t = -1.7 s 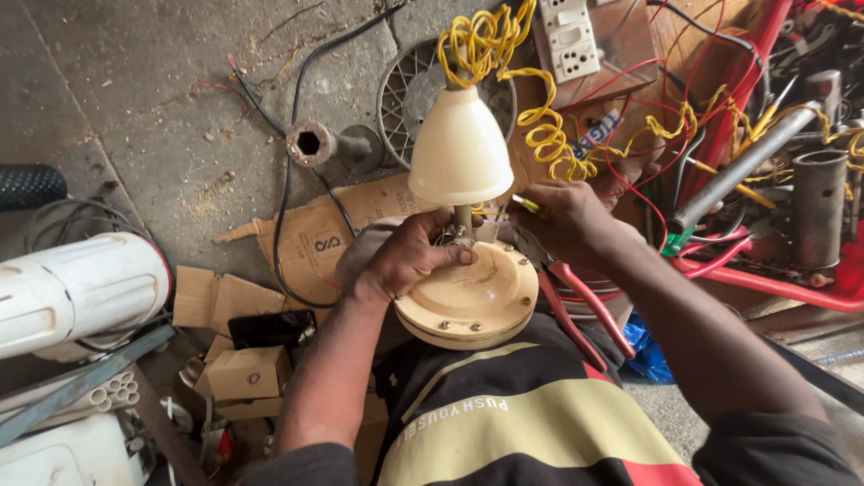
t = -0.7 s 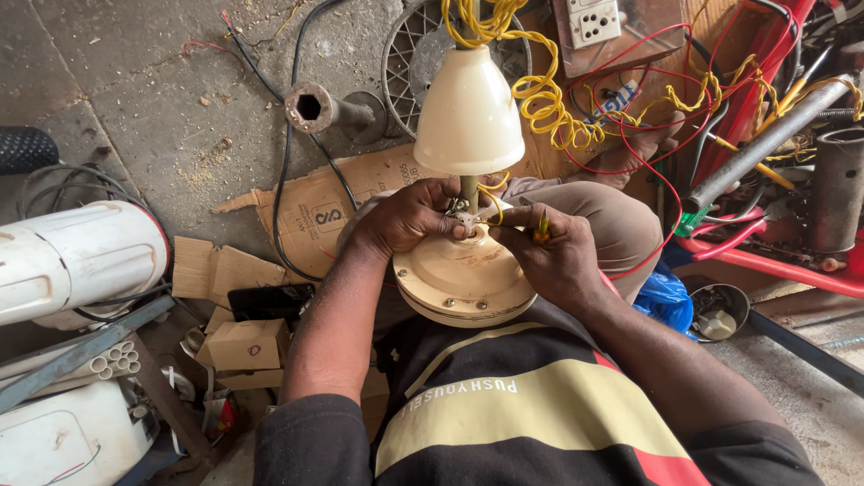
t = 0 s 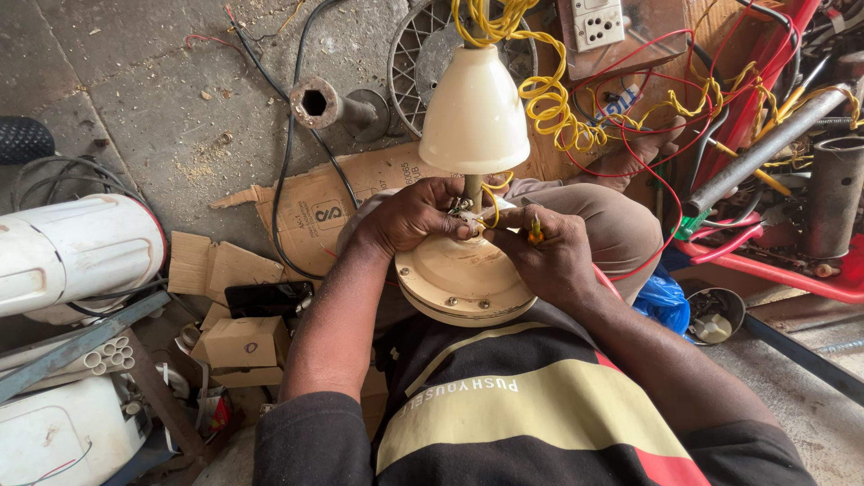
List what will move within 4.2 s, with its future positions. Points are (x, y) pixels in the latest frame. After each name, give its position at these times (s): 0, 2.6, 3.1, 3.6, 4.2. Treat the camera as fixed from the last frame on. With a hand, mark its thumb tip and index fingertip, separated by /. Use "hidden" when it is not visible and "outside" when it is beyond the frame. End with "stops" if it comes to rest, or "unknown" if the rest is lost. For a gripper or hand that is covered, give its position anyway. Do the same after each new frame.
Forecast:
cream ceiling fan motor with downrod, canopy and yellow wire: (468, 252) (459, 181) (469, 201) (479, 220) (476, 238)
small yellow screwdriver: (536, 228) hidden hidden (538, 209) (547, 222)
left hand: (469, 233)/(495, 190) (521, 120)/(539, 95) unknown

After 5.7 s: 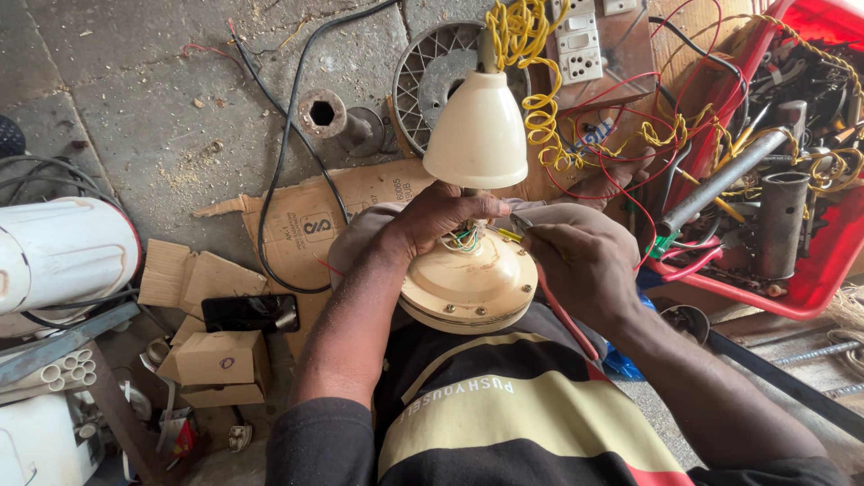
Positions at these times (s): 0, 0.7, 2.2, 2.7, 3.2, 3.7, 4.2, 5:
small yellow screwdriver: (517, 239) (533, 242) (528, 239) (524, 230) (520, 226) (531, 177) (552, 191) (581, 208)
left hand: (500, 207)/(504, 182) (498, 208)/(501, 180) (495, 209)/(500, 187) (501, 202)/(504, 191) (500, 196)/(505, 173) (495, 205)/(482, 187) (486, 206)/(491, 188) (519, 222)/(524, 205)
right hand: (529, 245)/(533, 237) (524, 251)/(530, 230) (516, 250)/(523, 234) (522, 245)/(526, 227) (527, 246)/(527, 229) (505, 196)/(501, 183) (524, 213)/(513, 173) (546, 236)/(527, 213)

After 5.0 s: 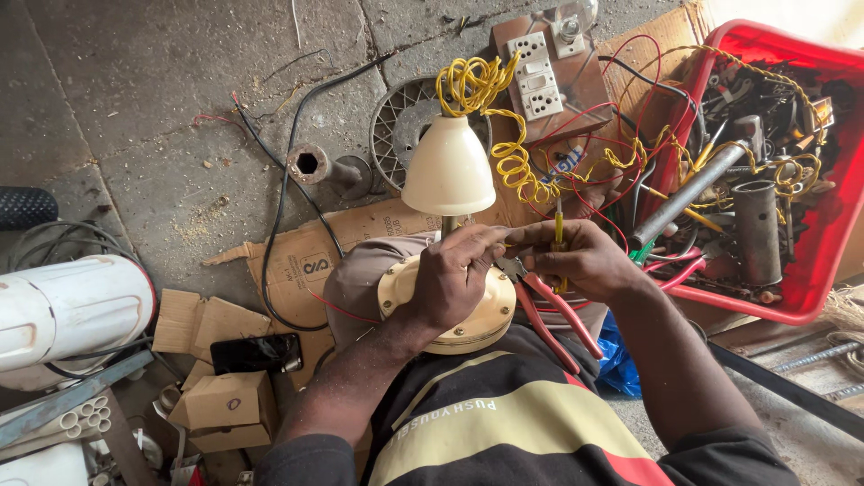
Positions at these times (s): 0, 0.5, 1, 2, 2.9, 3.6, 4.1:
small yellow screwdriver: (559, 232) (551, 252) (547, 236) (540, 244) (541, 252) (538, 246) (516, 283)
left hand: (498, 250)/(500, 233) (496, 257)/(500, 249) (497, 265)/(500, 254) (497, 270)/(498, 265) (461, 292)/(463, 226) (470, 285)/(460, 235) (473, 278)/(449, 239)
right hand: (529, 261)/(509, 240) (520, 271)/(512, 246) (522, 253)/(518, 267) (521, 264)/(518, 276) (520, 278)/(527, 276) (524, 264)/(539, 260) (534, 298)/(523, 271)

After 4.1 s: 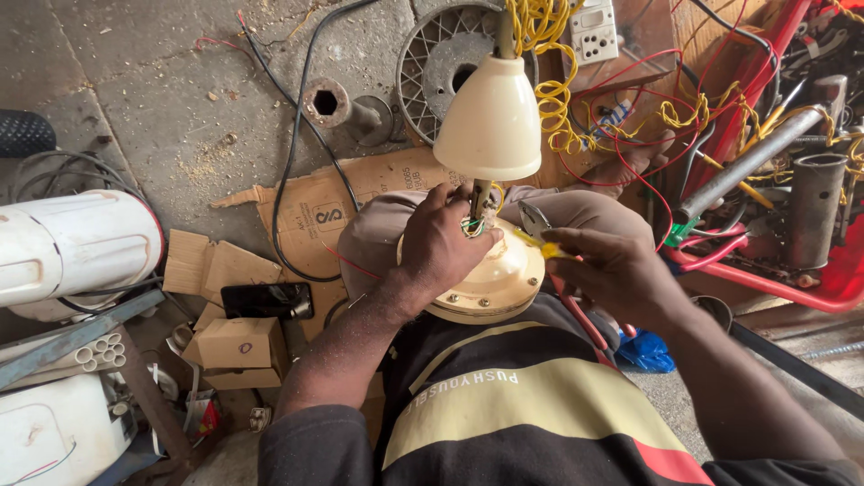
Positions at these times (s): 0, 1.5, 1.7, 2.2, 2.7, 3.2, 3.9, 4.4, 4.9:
small yellow screwdriver: (543, 247) (530, 240) (538, 242) (529, 240) (601, 189) (540, 180) (535, 200) (531, 223) (527, 234)
left hand: (496, 238)/(473, 195) (499, 234)/(469, 181) (501, 234)/(475, 195) (500, 236)/(472, 187) (493, 242)/(492, 201) (484, 243)/(496, 203) (477, 244)/(495, 210) (474, 245)/(500, 197) (476, 245)/(501, 198)
right hand: (560, 265)/(551, 235) (550, 253)/(550, 257) (539, 253)/(543, 238) (541, 247)/(543, 240) (563, 210)/(571, 192) (521, 194)/(516, 171) (512, 241)/(516, 228) (523, 245)/(507, 225) (498, 243)/(515, 233)

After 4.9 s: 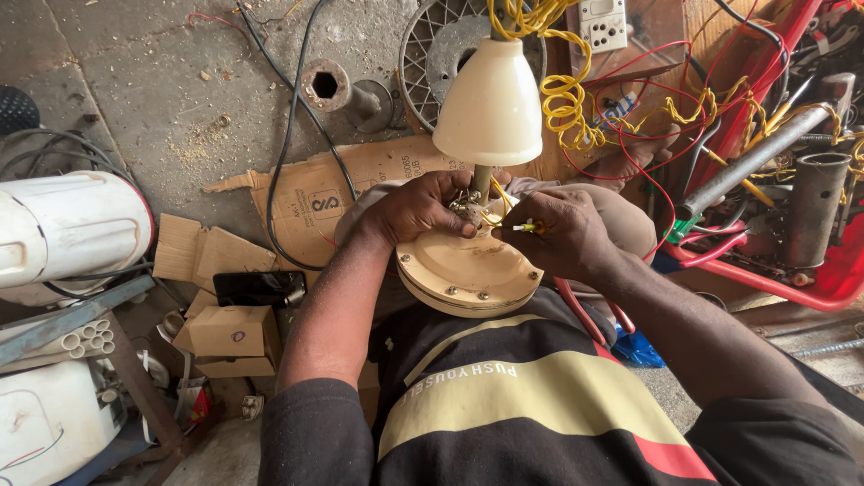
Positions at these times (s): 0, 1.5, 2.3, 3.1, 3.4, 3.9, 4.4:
right hand: (498, 235)/(516, 225) (508, 241)/(507, 223) (496, 236)/(505, 225) (495, 239)/(500, 225) (488, 236)/(502, 228) (486, 237)/(499, 230) (492, 229)/(513, 216)

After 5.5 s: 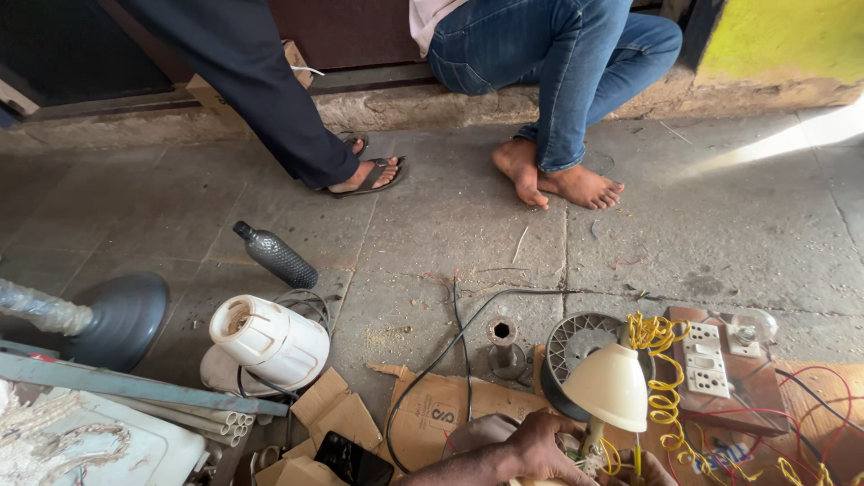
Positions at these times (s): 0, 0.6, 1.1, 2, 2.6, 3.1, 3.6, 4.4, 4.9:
cream ceiling fan motor with downrod, canopy and yellow wire: (574, 470) outside outside outside stops
small yellow screwdriver: (637, 459) (637, 476) outside outside outside outside outside outside outside
left hand: outside/(598, 438) outside/(611, 448) (607, 473)/outside (613, 468)/(627, 463) (614, 468)/(627, 461) (618, 467)/(630, 472) (623, 476)/(634, 475) (619, 475)/(628, 464) (615, 477)/(628, 459)
right hand: (600, 448)/(597, 429) outside/(607, 471) outside outside outside outside outside outside outside

